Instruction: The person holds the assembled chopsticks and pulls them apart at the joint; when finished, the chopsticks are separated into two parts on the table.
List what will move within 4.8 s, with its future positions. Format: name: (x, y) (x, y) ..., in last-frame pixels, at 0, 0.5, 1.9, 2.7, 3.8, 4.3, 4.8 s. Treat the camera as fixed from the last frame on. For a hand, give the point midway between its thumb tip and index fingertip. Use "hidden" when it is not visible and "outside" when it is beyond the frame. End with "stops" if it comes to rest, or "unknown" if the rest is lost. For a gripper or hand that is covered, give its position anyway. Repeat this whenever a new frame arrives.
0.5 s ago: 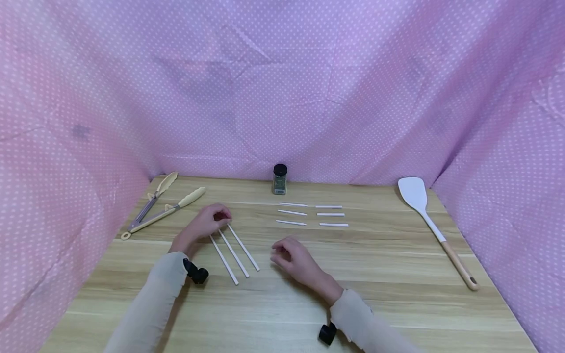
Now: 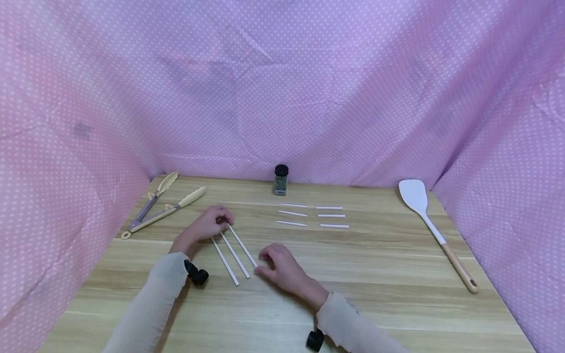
white chopstick tip half: (237, 236) (236, 236) (244, 232) (257, 233) (266, 233) (270, 229) (193, 206)
white chopstick handle half: (251, 259) (252, 257) (267, 246) (280, 241) (288, 236) (292, 233) (370, 221)
left hand: (226, 227) (226, 228) (239, 232) (252, 234) (267, 236) (270, 233) (196, 210)
right hand: (254, 266) (253, 269) (271, 254) (274, 244) (279, 238) (285, 235) (367, 222)

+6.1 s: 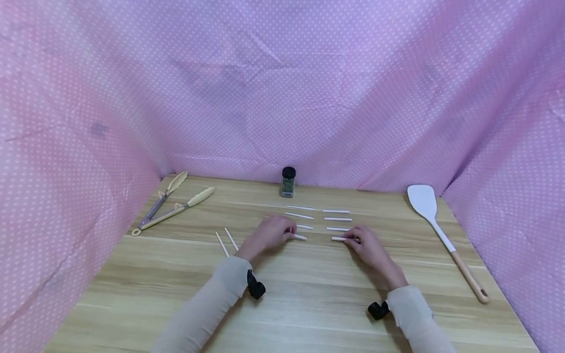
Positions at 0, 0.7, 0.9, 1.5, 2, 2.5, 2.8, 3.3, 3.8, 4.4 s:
white chopstick handle half: (248, 267) (248, 267) (248, 267) (248, 267) (248, 267) (248, 267) (248, 267) (247, 265) (250, 265) (261, 250)
left hand: (293, 239) (298, 240) (298, 240) (282, 228) (248, 223) (230, 228) (228, 232) stops
right hand: (343, 241) (339, 240) (338, 240) (327, 236) (294, 246) (265, 260) (255, 267) (248, 275) (251, 275) (265, 258)

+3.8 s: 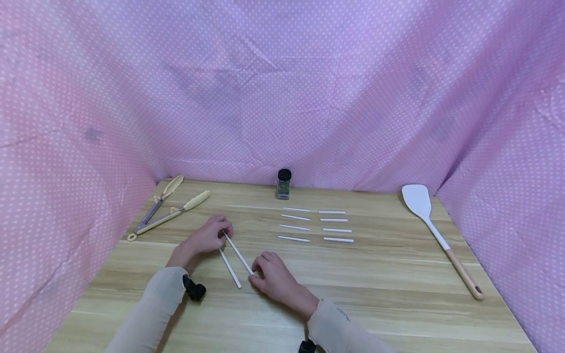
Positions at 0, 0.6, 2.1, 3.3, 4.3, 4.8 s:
white chopstick tip half: (232, 244) (235, 239) (261, 238) (197, 215) (285, 242) (294, 252)
white chopstick handle half: (247, 267) (258, 251) (282, 242) (351, 227) (349, 236) (344, 249)
left hand: (221, 241) (226, 239) (262, 243) (194, 220) (281, 244) (289, 254)
right hand: (248, 277) (262, 260) (273, 244) (345, 230) (351, 240) (346, 251)

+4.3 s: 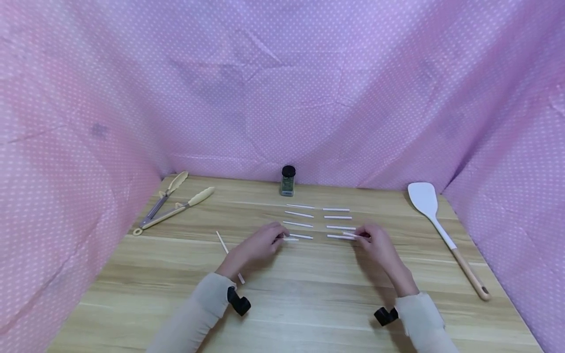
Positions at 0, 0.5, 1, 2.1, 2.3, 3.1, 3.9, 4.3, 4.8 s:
white chopstick tip half: (288, 239) (300, 250) (303, 250) (303, 250) (303, 251) (297, 250) stops
white chopstick handle half: (353, 234) (348, 247) (345, 250) (342, 251) (342, 252) hidden (347, 252) stops
left hand: (284, 241) (293, 252) (296, 253) (297, 253) (298, 253) (264, 234) (220, 232) (217, 236) (216, 242)
right hand: (355, 238) (349, 250) (344, 254) (342, 254) (342, 254) (327, 244) (266, 260) (242, 275) (236, 281)

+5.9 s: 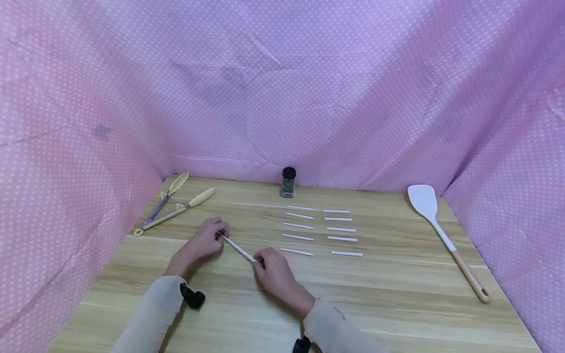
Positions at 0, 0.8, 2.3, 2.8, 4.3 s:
white chopstick tip half: (230, 242) (246, 238) (267, 240) (269, 239) (273, 235)
white chopstick handle half: (250, 258) (272, 247) (289, 244) (292, 243) (297, 241)
left hand: (219, 241) (242, 242) (268, 243) (269, 243) (272, 240)
right hand: (251, 264) (274, 251) (280, 246) (285, 245) (291, 242)

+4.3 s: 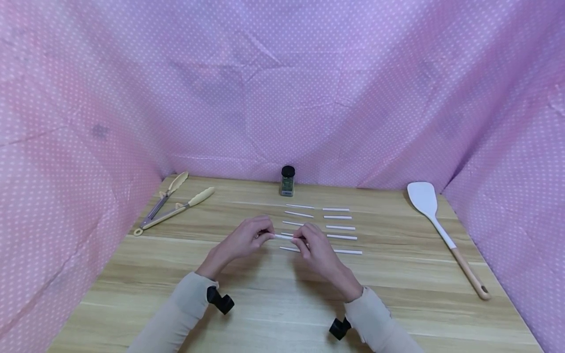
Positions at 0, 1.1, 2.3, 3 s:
white chopstick tip half: (271, 234) hidden (291, 263) (296, 267)
white chopstick handle half: (296, 239) hidden (343, 262) (344, 265)

